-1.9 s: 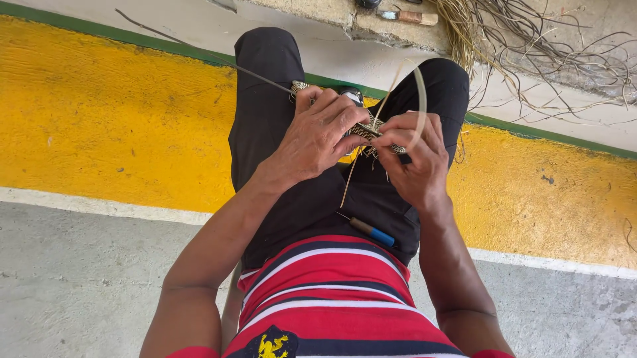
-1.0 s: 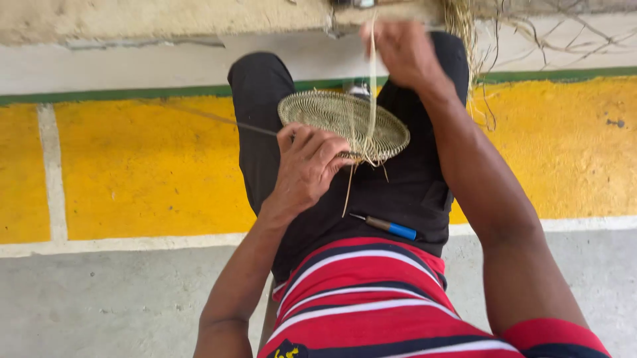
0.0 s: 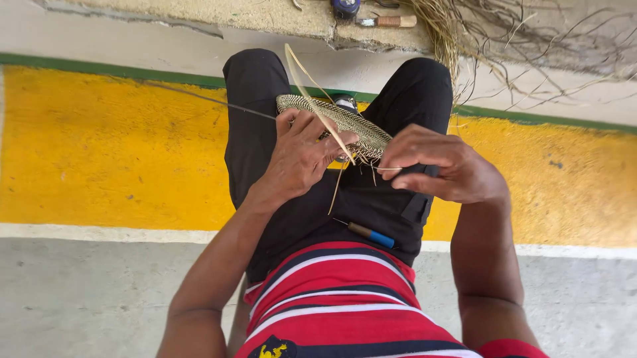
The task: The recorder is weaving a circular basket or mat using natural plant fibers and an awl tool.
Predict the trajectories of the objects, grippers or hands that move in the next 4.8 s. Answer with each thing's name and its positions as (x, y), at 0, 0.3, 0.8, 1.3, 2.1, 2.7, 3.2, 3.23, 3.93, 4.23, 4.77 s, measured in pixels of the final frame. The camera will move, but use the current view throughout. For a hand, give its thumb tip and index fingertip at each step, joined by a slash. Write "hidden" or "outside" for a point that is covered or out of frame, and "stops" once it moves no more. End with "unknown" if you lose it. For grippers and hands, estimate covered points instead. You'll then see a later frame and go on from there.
round woven fiber basket: (336, 125) (333, 124) (338, 125) (335, 120) (340, 131) (337, 127) (349, 129) (350, 128) (338, 133) stops
pale weaving fiber strand: (314, 107) (317, 94) (326, 92) (308, 108) (312, 116) (248, 109) (322, 119) (325, 117) (435, 154) (404, 120) (407, 134)
left hand: (344, 152)/(359, 134) (342, 151)/(358, 138) (343, 150)/(358, 137) (343, 152)/(355, 137) (337, 164)/(354, 151) (340, 164)/(353, 152) (338, 159)/(352, 149) (338, 159)/(353, 149) (344, 160)/(352, 141) (353, 170)/(363, 150) (355, 179)/(351, 158)
right hand: (395, 182)/(389, 171) (378, 137)/(368, 130) (399, 163)/(397, 155) (350, 148)/(362, 122) (332, 124)/(346, 136) (335, 128)/(351, 141) (350, 77)/(359, 91) (350, 75)/(358, 89) (399, 160)/(392, 147) (359, 157)/(353, 151) (374, 99)/(368, 107)

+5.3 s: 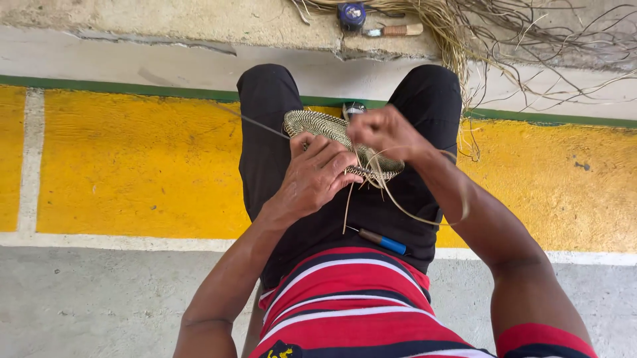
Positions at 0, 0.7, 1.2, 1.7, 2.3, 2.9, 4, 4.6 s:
round woven fiber basket: (341, 142) (341, 135) (337, 138) (338, 137) (340, 137) (350, 144) (345, 147) (355, 145)
pale weaving fiber strand: (423, 219) (410, 99) (430, 107) (401, 116) (391, 148) (368, 107) (303, 164) (316, 121)
left hand: (359, 180)/(353, 161) (363, 168)/(357, 145) (364, 169)/(356, 142) (358, 169)/(356, 147) (353, 182)/(349, 163) (356, 188)/(353, 172) (360, 184)/(369, 168) (356, 188)/(367, 172)
right hand: (351, 133)/(356, 143) (393, 155)/(411, 128) (377, 160)/(385, 155) (365, 171)/(367, 163) (374, 167)/(371, 155) (381, 29)/(398, 53) (356, 135)/(352, 142) (353, 52)/(359, 63)

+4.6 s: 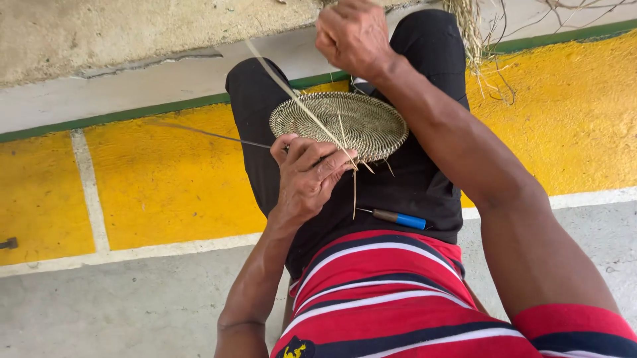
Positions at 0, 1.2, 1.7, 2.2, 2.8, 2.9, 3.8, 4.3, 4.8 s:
round woven fiber basket: (339, 127) (326, 127) (327, 128) (328, 117) (325, 123) (324, 123) (323, 122) (333, 125) (329, 121)
pale weaving fiber strand: (304, 107) (381, 119) (372, 128) (333, 36) (390, 74) (389, 73) (382, 110) (358, 90) (343, 110)
left hand: (351, 171)/(356, 154) (352, 163)/(332, 145) (355, 161)/(337, 143) (355, 146)/(339, 127) (356, 144)/(336, 118) (356, 146)/(336, 118) (353, 163)/(342, 140) (355, 170)/(346, 155) (349, 167)/(343, 145)
right hand: (327, 25)/(336, 35) (352, 144)/(350, 141) (350, 118)/(356, 122) outside (364, 135)/(368, 125) (362, 137)/(365, 128) (364, 153)/(357, 140) (354, 39)/(373, 54) (332, 115)/(349, 127)

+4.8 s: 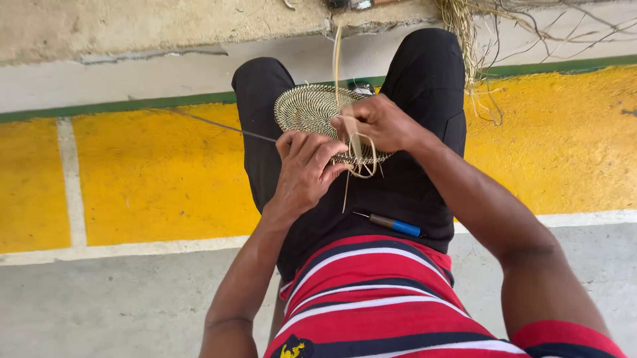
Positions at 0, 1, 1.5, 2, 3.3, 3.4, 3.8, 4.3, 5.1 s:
pale weaving fiber strand: (346, 114) (275, 117) (409, 111) (413, 112) (424, 108) (426, 108) (408, 78) (402, 82) (378, 117)
left hand: (350, 169)/(346, 147) (347, 168)/(339, 148) (354, 169)/(334, 149) (356, 173)/(339, 153) (359, 161)/(339, 143) (361, 156)/(340, 137) (361, 146)/(341, 121) (362, 147)/(342, 118) (356, 167)/(341, 146)
right hand: (336, 118)/(351, 131) (343, 116)/(340, 100) (348, 154)/(342, 150) (350, 158)/(349, 153) unknown

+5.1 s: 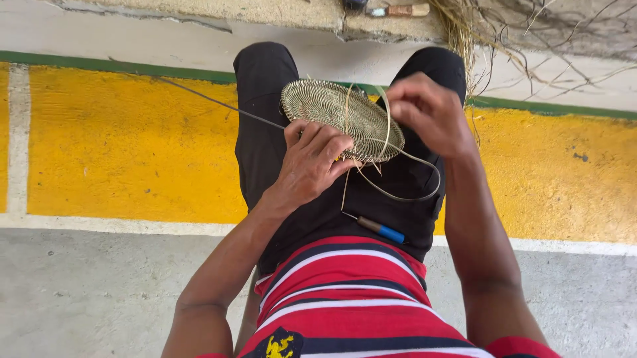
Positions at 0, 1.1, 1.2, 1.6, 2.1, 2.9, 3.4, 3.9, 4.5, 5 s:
round woven fiber basket: (342, 120) (342, 119) (340, 120) (349, 122) (337, 117) (338, 114) (344, 119) (343, 117) (348, 131) (342, 134)
pale weaving fiber strand: (388, 119) (332, 111) (323, 115) (346, 89) (414, 110) (381, 120) (361, 96) (430, 102) (437, 160) (437, 163)
left hand: (358, 166)/(350, 141) (352, 168)/(350, 142) (351, 167)/(349, 145) (352, 167)/(352, 148) (355, 165)/(339, 139) (352, 173)/(340, 150) (353, 178)/(346, 162) (362, 164)/(355, 147) (333, 159)/(333, 143) (325, 150)/(321, 145)
right hand: (380, 122)/(378, 110) (325, 59)/(337, 73) (317, 34)/(324, 47) (330, 23)/(339, 45) (347, 146)/(340, 142) (345, 129)/(338, 129) (377, 22)/(377, 36) (372, 163)/(366, 146) (379, 164)/(373, 153) (381, 168)/(367, 157)

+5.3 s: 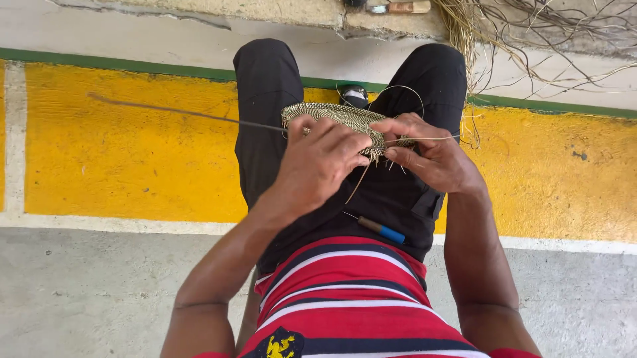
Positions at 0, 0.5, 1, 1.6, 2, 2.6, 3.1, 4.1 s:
round woven fiber basket: (343, 129) (351, 132) (350, 132) (353, 132) (351, 131) (353, 134) (360, 129) (358, 141)
pale weaving fiber strand: (428, 138) (439, 106) (411, 90) (431, 90) (445, 94) (371, 111) (330, 160) hidden
left hand: (367, 168)/(367, 146) (364, 164)/(367, 150) (361, 161)/(364, 146) (361, 167)/(362, 149) (359, 166)/(362, 149) (357, 163)/(362, 145) (364, 161)/(369, 144) (366, 152)/(374, 134)
right hand: (386, 159)/(374, 137) (378, 146)/(373, 133) (432, 125)/(433, 116) (364, 118)/(353, 128) (353, 114)/(363, 119) (438, 99)/(443, 90) (346, 91)/(367, 101) (578, 47)/(532, 52)

